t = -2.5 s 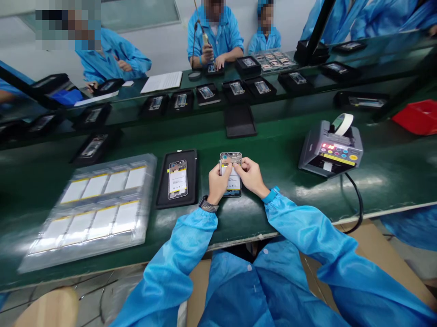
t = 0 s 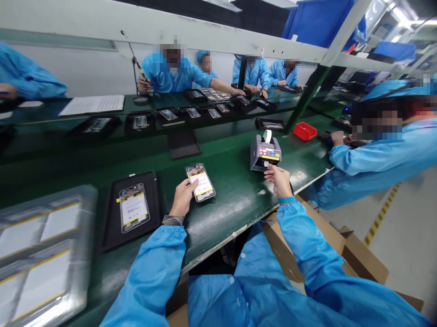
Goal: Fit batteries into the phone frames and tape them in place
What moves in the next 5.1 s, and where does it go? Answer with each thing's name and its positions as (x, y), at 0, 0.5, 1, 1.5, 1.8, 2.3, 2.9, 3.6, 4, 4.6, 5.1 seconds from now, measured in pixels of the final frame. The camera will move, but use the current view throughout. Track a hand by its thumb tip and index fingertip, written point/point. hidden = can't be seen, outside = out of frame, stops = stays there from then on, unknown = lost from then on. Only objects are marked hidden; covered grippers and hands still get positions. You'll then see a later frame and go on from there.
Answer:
phone frame with fitted battery: (200, 182) (203, 182) (203, 183) (204, 182) (204, 181) (203, 182) (204, 182) (201, 181) (202, 182) (193, 181) (187, 184)
small piece of white tape: (266, 164) (267, 165) (265, 168) (213, 192) (213, 190) (212, 190) (213, 190) hidden hidden hidden hidden
left hand: (200, 179)/(198, 178) (202, 180)/(201, 178) (204, 181)/(202, 179) (206, 182)/(202, 179) (205, 182)/(202, 178) (206, 181)/(201, 179) (205, 182)/(202, 179) (203, 181)/(200, 178) (204, 181)/(200, 178) (191, 174)/(192, 177) (186, 173)/(187, 182)
right hand: (267, 164)/(269, 169) (266, 165)/(270, 169) (263, 169)/(267, 172) (214, 190)/(217, 193) (213, 190)/(216, 193) (213, 191)/(216, 194) (211, 193)/(219, 189) (206, 191)/(211, 188) (205, 192)/(212, 189) (193, 192)/(201, 190) (195, 185)/(198, 194)

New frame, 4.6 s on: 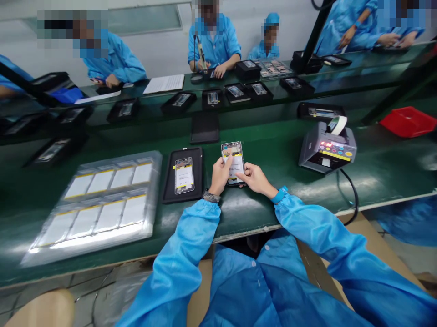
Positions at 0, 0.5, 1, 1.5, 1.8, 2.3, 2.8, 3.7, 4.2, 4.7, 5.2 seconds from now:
phone frame with fitted battery: (234, 163) (228, 165) (237, 160) (235, 157) (233, 154) (234, 153) (233, 152) (234, 154) (234, 152) (233, 150) (235, 155)
left hand: (233, 156)/(233, 159) (228, 154)/(227, 163) (242, 171)/(236, 158) (242, 170)/(233, 157) (242, 170)/(231, 153) (243, 170)/(231, 149) (243, 169)/(230, 148) (242, 171)/(232, 150) (244, 171)/(230, 147) (244, 171)/(229, 148) (245, 169)/(233, 153)
right hand: (233, 175)/(240, 173) (236, 168)/(236, 177) (243, 162)/(242, 169) (240, 167)/(238, 167) (243, 170)/(235, 160) (248, 170)/(239, 156) (248, 169)/(241, 158) (247, 170)/(241, 160) (249, 171)/(242, 159) (248, 167)/(245, 163) (243, 165)/(248, 168)

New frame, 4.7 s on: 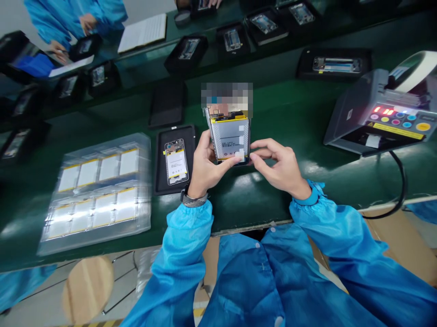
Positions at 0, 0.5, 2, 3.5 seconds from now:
phone frame with fitted battery: (229, 132) (233, 137) (239, 134) (238, 138)
left hand: (244, 163)/(224, 128) (247, 158)/(231, 133) (248, 157)/(235, 129) (248, 160)/(237, 133)
right hand: (250, 157)/(248, 149) (245, 153)/(252, 155) (243, 155)/(253, 153) (248, 147)/(253, 151)

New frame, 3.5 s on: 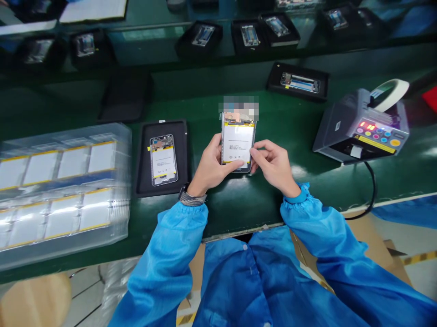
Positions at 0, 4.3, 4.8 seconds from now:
phone frame with fitted battery: (238, 140) (48, 100) (48, 100)
phone frame with blue adhesive strips: (300, 83) hidden (265, 83)

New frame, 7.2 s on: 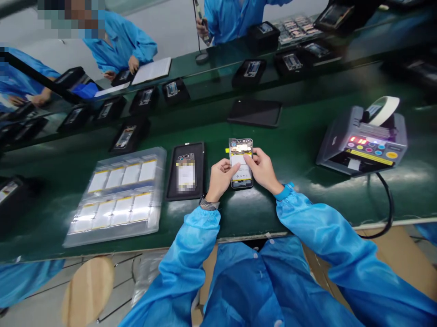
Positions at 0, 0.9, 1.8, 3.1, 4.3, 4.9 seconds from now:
phone frame with blue adhesive strips: (241, 163) (238, 169) (237, 171) (237, 172) stops
white battery with yellow edges: (241, 166) (238, 174) (237, 176) stops
right hand: (244, 155)/(245, 154) (241, 161)/(242, 164) (243, 161)/(246, 168) (241, 163)/(241, 165) (242, 165)/(245, 169) (242, 160)/(246, 166)

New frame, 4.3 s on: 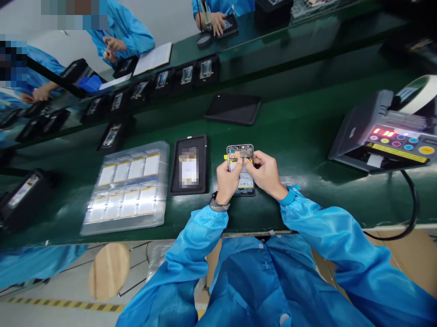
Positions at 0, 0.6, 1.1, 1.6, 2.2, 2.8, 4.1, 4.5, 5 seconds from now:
phone frame with blue adhesive strips: (241, 170) (243, 169) (247, 167) (241, 160) (244, 159) (248, 162) (249, 162) (249, 162) (252, 164)
white battery with yellow edges: (241, 174) (243, 173) (247, 171) (242, 162) (244, 161) (248, 165) (250, 165) (250, 165) (252, 167)
small piece of white tape: (375, 161) (375, 161) (375, 161) (375, 161) (375, 161) (368, 165) (259, 176) (259, 175) hidden
left hand: (245, 157)/(242, 166) (244, 156)/(245, 161) (251, 163)/(247, 158) (238, 156)/(242, 153) (240, 158)/(243, 151) (247, 159)/(248, 154) (249, 160)/(249, 155) (249, 160)/(249, 154) (252, 163)/(253, 157)
right hand: (244, 161)/(248, 165) (244, 156)/(249, 162) (247, 151)/(252, 159) (393, 165)/(390, 172) (375, 158)/(377, 169) (367, 167)/(372, 172) (259, 176)/(263, 180) (258, 176)/(263, 180) (251, 174)/(264, 170)

